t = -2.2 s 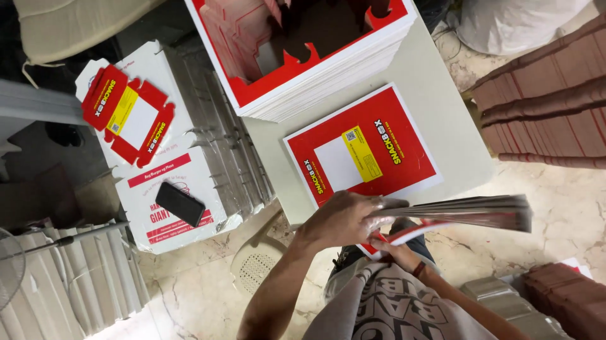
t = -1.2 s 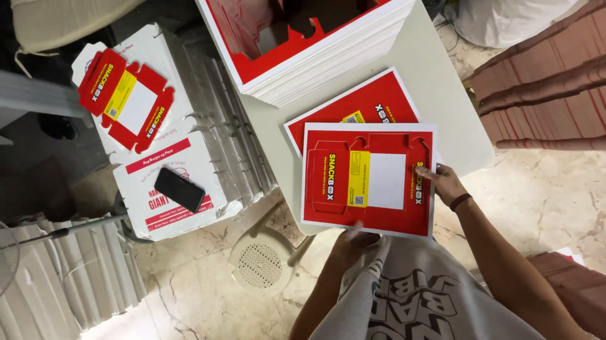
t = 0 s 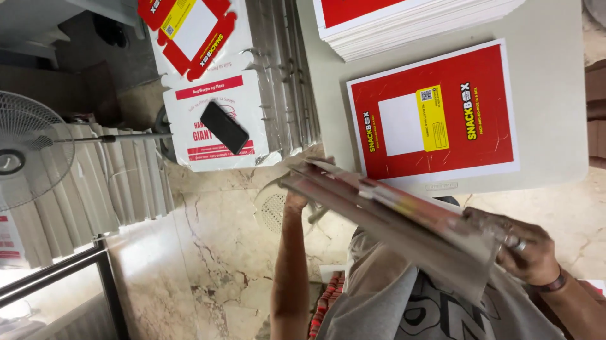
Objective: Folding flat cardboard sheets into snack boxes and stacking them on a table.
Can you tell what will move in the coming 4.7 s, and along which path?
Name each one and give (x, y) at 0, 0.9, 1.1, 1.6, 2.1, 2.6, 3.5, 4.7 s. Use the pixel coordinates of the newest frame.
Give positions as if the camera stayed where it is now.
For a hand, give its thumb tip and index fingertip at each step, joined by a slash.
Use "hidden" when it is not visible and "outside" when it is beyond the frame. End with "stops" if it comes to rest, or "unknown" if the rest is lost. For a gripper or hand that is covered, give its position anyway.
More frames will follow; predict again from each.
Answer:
bunch of red Snackbox die-cut blanks: (390, 222) (405, 155) (408, 151) (404, 148) (405, 146) (401, 155) (405, 145) (411, 139)
left hand: (311, 179)/(318, 150) (351, 139)/(344, 128) (353, 134)/(340, 126) (422, 149)/(408, 120) (435, 166)/(447, 137) (443, 192)/(459, 166) (465, 187)/(473, 145) (476, 170)/(475, 130)
right hand: (492, 245)/(493, 225) (477, 106)/(491, 95) (473, 107)/(492, 89) (465, 106)/(467, 95) (470, 98)/(477, 80) (464, 168)/(482, 170) (485, 168)/(481, 187) (485, 166)/(477, 192)

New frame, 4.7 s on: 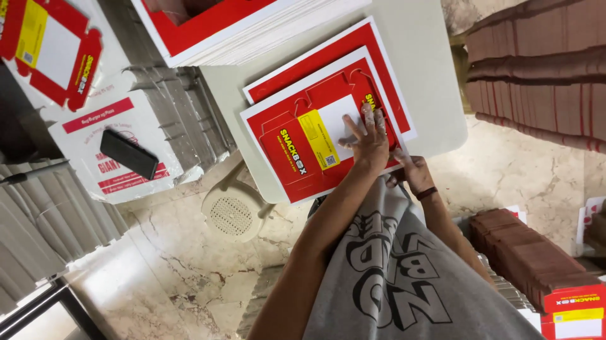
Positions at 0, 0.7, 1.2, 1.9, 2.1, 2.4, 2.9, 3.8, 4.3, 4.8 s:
bunch of red Snackbox die-cut blanks: (322, 130) (327, 128) (324, 126) (337, 120) (329, 129) (324, 134) (346, 116) stops
left hand: (384, 150)/(377, 112) (363, 157)/(379, 117) (365, 152)/(374, 117) (340, 167)/(337, 142) (297, 154)/(277, 136) (264, 178)/(257, 171) (309, 169)/(282, 146) (346, 149)/(355, 112) (280, 121)/(269, 95) (278, 120)/(269, 93)
right hand: (389, 146)/(389, 170) (372, 152)/(383, 168) (379, 159)/(383, 176) (344, 175)/(350, 178) (324, 176)/(332, 191) (319, 181)/(322, 201) (362, 152)/(361, 175) (360, 157)/(361, 183) (419, 119)/(435, 108) (413, 120)/(424, 114)

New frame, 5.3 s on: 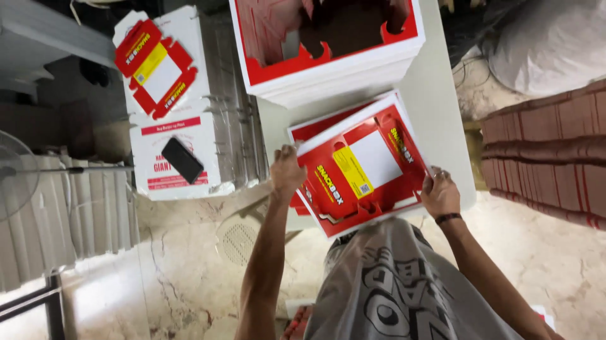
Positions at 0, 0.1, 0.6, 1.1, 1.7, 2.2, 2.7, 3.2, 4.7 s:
bunch of red Snackbox die-cut blanks: (360, 167) (360, 168) (368, 175) (368, 175) (368, 175) (368, 175) (368, 175) (369, 183) (357, 186)
red and white cardboard offcut frames: hidden hidden (361, 165) (324, 23) (327, 2) outside (319, 21) stops
left hand: (306, 166)/(300, 145) (301, 166)/(295, 143) (290, 181)/(283, 155) (216, 1)/outside outside outside (261, 159)/(240, 136) (313, 187)/(307, 185) (305, 192)/(306, 178)
right hand: (427, 176)/(432, 166) (428, 173)/(433, 165) (437, 186)/(442, 168) (441, 62)/(451, 32) (406, 14)/(429, 6) outside (429, 89)/(439, 76) (414, 188)/(434, 167) (435, 188)/(425, 179)

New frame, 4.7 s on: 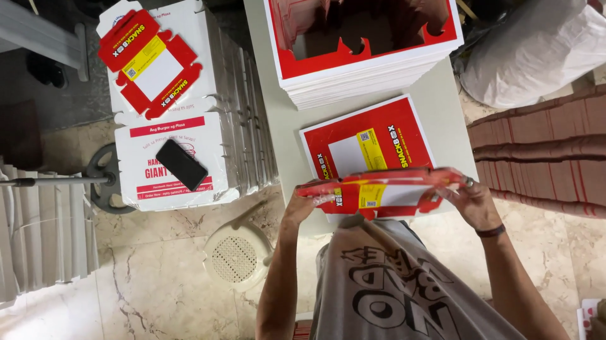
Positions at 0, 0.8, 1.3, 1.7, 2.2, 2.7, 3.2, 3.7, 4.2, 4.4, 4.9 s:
bunch of red Snackbox die-cut blanks: (379, 192) (368, 164) (367, 183) (363, 191) (469, 171) outside outside outside hidden hidden hidden
left hand: (332, 199)/(330, 185) (321, 170)/(312, 151) (317, 184)/(297, 159) (314, 188)/(296, 160) (426, 144)/(412, 118) outside outside (358, 196)/(336, 176) (326, 210)/(318, 206) stops
right hand: (462, 189)/(450, 181) (426, 175)/(436, 161) (418, 200)/(430, 180) (422, 205)/(439, 174) (538, 217)/(526, 216) outside outside (509, 206)/(526, 196) (423, 193)/(428, 190) (426, 195)/(433, 193) (427, 194)/(435, 193)

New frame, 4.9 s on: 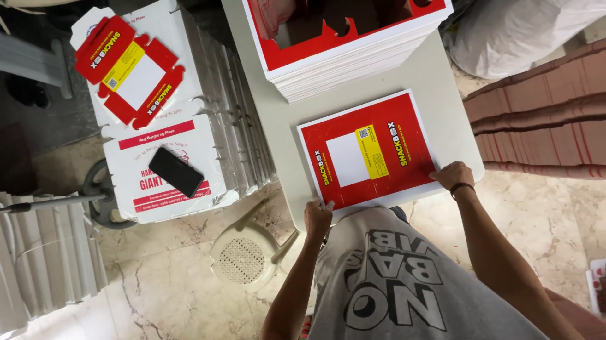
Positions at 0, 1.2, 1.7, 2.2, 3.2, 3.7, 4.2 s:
bunch of red Snackbox printed sheets: (367, 154) (373, 182) (382, 158) (382, 175) (387, 178) (390, 170) (385, 165)
left hand: (334, 203)/(324, 201) (317, 227)/(303, 214) (282, 162)/(297, 170) (350, 227)/(327, 213) (421, 199)/(425, 163) (414, 195)/(421, 163) (406, 186)/(423, 161)
right hand: (432, 176)/(440, 174) (450, 202)/(450, 188) (468, 118)/(460, 132) (449, 197)/(445, 197) (436, 187)/(447, 197) (420, 137)/(427, 153) (464, 128)/(466, 136)

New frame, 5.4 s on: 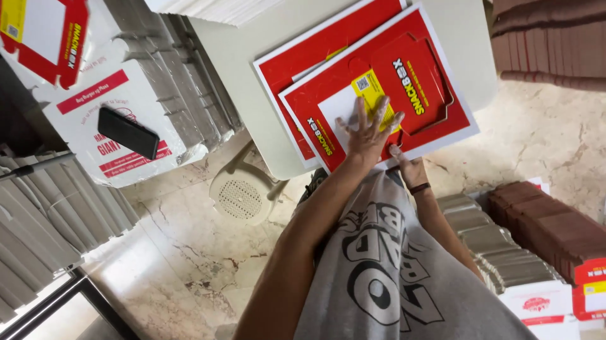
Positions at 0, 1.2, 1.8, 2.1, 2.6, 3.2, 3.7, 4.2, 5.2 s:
bunch of red Snackbox printed sheets: (377, 99) (381, 98) (389, 93) (390, 94) (388, 99) (339, 113) (344, 111) (356, 95) (363, 88)
left hand: (368, 143)/(400, 113) (352, 151)/(363, 114) (328, 126)/(350, 84) (332, 123)/(354, 81) (341, 109)/(331, 72) (347, 178)/(344, 178) (393, 161)/(391, 125) (407, 130)/(420, 83) (407, 125)/(427, 81)
right hand: (391, 154)/(396, 153) (355, 163)/(366, 160) (355, 174)/(355, 165) (363, 159)/(356, 155) (372, 172)/(375, 167) (416, 91)/(430, 91) (399, 140)/(411, 155) (421, 116)/(434, 132) (425, 133)/(424, 154)

